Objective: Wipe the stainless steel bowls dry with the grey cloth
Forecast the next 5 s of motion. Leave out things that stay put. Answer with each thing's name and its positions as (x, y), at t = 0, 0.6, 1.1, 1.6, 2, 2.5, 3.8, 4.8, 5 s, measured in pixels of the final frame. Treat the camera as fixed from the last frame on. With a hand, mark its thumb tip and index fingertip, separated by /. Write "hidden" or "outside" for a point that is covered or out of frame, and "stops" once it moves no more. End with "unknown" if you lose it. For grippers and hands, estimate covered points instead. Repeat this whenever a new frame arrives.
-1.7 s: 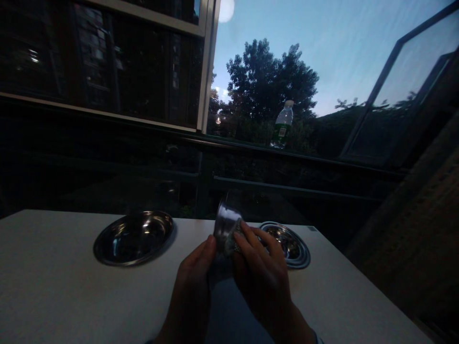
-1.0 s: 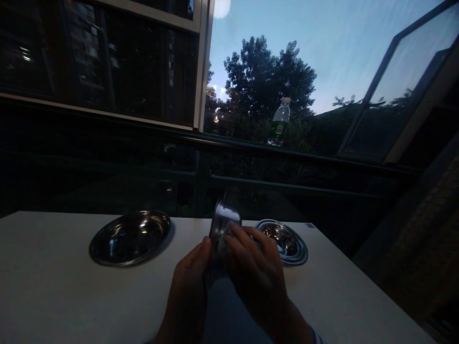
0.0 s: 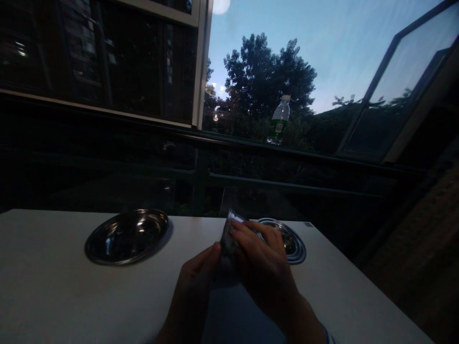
small stainless steel bowl: (229, 248) (226, 239) (217, 238) (218, 238) (222, 243) (225, 245) (224, 253) (220, 242) (217, 244)
grey cloth: (229, 242) (216, 254) (209, 254) (225, 254) (230, 249) (233, 243) (227, 245) (220, 246) (217, 250)
left hand: (223, 242)/(235, 256) (217, 239)/(229, 248) (213, 256)/(203, 236) (206, 227)/(218, 238) (210, 230)/(220, 247) (212, 237)/(222, 254) (214, 241)/(221, 262) (212, 242)/(219, 245) (214, 254)/(213, 240)
right hand: (238, 247)/(228, 235) (231, 258)/(217, 248) (219, 273)/(205, 261) (231, 259)/(221, 249) (238, 254)/(227, 241) (239, 253)/(231, 240) (238, 253)/(229, 235) (233, 264)/(221, 248) (228, 271)/(215, 255)

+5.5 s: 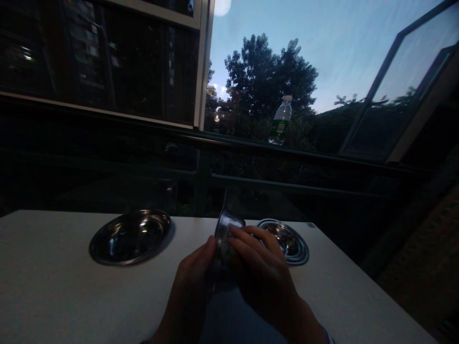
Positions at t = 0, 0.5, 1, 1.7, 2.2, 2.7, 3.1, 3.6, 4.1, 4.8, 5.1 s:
small stainless steel bowl: (225, 248) (229, 248) (234, 262) (229, 255) (228, 260) (228, 258) (223, 255) (220, 251) (220, 247) stops
grey cloth: (226, 247) (224, 248) (236, 244) (227, 250) (234, 244) (249, 259) (241, 248) (232, 244) (207, 249) (214, 243) (222, 248)
left hand: (218, 237)/(230, 253) (225, 241)/(231, 254) (229, 244)/(235, 262) (226, 243)/(232, 253) (221, 241)/(230, 255) (219, 238)/(230, 250) (212, 234)/(223, 249) (209, 231)/(219, 243) unknown
right hand: (235, 257)/(227, 244) (238, 262)/(225, 249) (245, 249)/(235, 234) (238, 259)/(227, 244) (241, 246)/(232, 230) (249, 238)/(240, 224) (241, 245)/(232, 229) (233, 258)/(224, 240) (220, 270)/(208, 252) (227, 265)/(215, 245) (233, 256)/(223, 237)

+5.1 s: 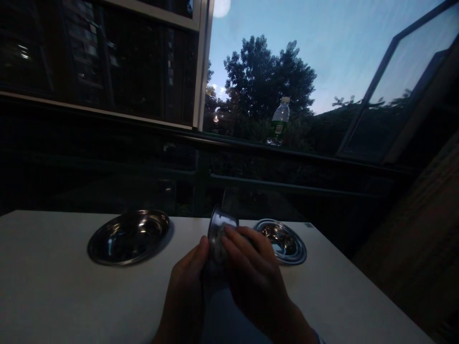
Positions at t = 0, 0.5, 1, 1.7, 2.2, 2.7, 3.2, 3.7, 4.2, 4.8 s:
small stainless steel bowl: (220, 244) (226, 254) (223, 249) (222, 249) (218, 244) (220, 250) (218, 246) (225, 252) (218, 248) (214, 245)
grey cloth: (220, 247) (235, 240) (216, 251) (214, 246) (210, 252) (217, 253) (212, 249) (216, 255) (207, 254) (210, 252)
left hand: (210, 237)/(222, 247) (215, 239)/(225, 255) (214, 242)/(223, 250) (210, 242)/(214, 241) (208, 235)/(214, 255) (211, 238)/(218, 252) (210, 236)/(216, 251) (216, 239)/(222, 255) (211, 233)/(215, 251) (204, 231)/(211, 247)
right hand: (232, 255)/(222, 236) (238, 250)/(227, 232) (232, 262)/(219, 240) (225, 277)/(210, 252) (223, 278)/(211, 256) (230, 268)/(218, 249) (223, 271)/(212, 252) (227, 269)/(216, 249) (215, 281)/(201, 261) (222, 273)/(212, 254)

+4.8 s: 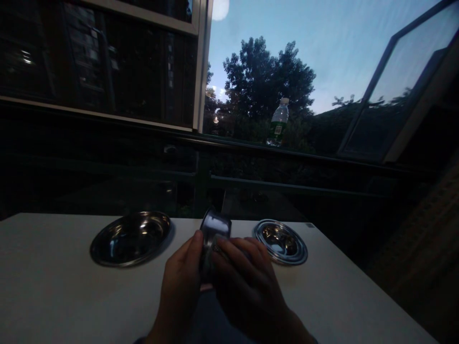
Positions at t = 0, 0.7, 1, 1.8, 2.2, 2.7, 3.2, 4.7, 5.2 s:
small stainless steel bowl: (214, 247) (218, 249) (226, 262) (227, 263) (218, 255) (212, 251) (218, 258) (217, 254) (217, 259)
grey cloth: (211, 253) (215, 252) (234, 247) (227, 249) (211, 255) (208, 256) (217, 253) (210, 257) (215, 255)
left hand: (204, 232)/(212, 249) (210, 236)/(215, 257) (218, 245)/(222, 272) (222, 244)/(229, 263) (209, 237)/(216, 243) (206, 231)/(214, 241) (210, 236)/(217, 247) (206, 234)/(216, 253) (208, 237)/(214, 257)
right hand: (222, 274)/(212, 255) (227, 269)/(216, 249) (241, 252)/(230, 236) (233, 258)/(224, 239) (218, 279)/(207, 259) (220, 276)/(209, 257) (223, 268)/(215, 251) (217, 278)/(208, 260) (220, 271)/(212, 254)

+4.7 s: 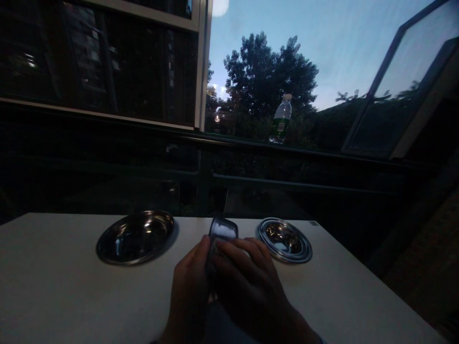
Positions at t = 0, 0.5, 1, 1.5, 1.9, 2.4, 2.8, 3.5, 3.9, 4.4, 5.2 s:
small stainless steel bowl: (221, 252) (222, 257) (218, 254) (222, 258) (224, 262) (226, 259) (227, 259) (231, 263) (231, 263) (220, 258) (222, 257)
grey cloth: (214, 255) (219, 253) (213, 257) (219, 256) (224, 253) (226, 254) (225, 254) (229, 255) (228, 256) (220, 255) (222, 254)
left hand: (210, 232)/(220, 251) (211, 236)/(218, 255) (212, 234)/(221, 247) (217, 238)/(221, 251) (220, 240)/(223, 252) (220, 238)/(229, 257) (222, 242)/(232, 259) (226, 246)/(233, 260) (225, 245)/(233, 262) (216, 240)/(219, 242) (212, 236)/(219, 239)
right hand: (222, 276)/(213, 259) (225, 270)/(216, 252) (223, 272)/(213, 256) (228, 266)/(218, 251) (230, 266)/(220, 250) (235, 265)/(225, 248) (237, 262)/(227, 245) (240, 261)/(228, 245) (237, 264)/(226, 249) (231, 269)/(219, 251) (234, 273)/(221, 255)

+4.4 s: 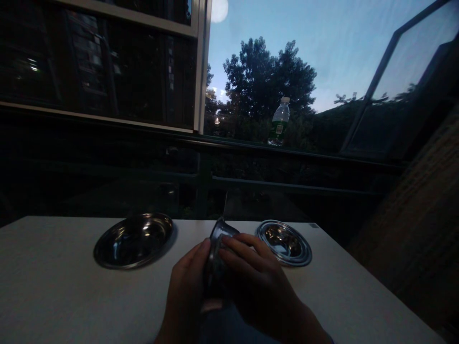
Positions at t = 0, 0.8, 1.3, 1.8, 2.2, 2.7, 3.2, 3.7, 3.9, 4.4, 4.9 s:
small stainless steel bowl: (219, 262) (220, 260) (225, 262) (230, 266) (241, 271) (244, 281) stops
grey cloth: (219, 258) (220, 257) (227, 253) (235, 258) (258, 284) (260, 295) stops
left hand: (215, 243)/(218, 245) (211, 239)/(218, 241) (218, 243)/(224, 246) (232, 254)/(232, 245) (239, 265)/(242, 255) (242, 279)/(251, 263) (242, 274)/(248, 262) (242, 275)/(250, 261) (242, 274)/(249, 261) (241, 272)/(245, 258) (242, 272)/(245, 259)
right hand: (229, 272)/(217, 254) (232, 277)/(219, 258) (237, 265)/(227, 246) (236, 273)/(231, 242) (262, 234)/(254, 225) (259, 242)/(250, 236) (264, 237)/(258, 241) (260, 241)/(250, 232) (260, 240)/(253, 239) (262, 240)/(254, 241) (261, 243)/(255, 246)

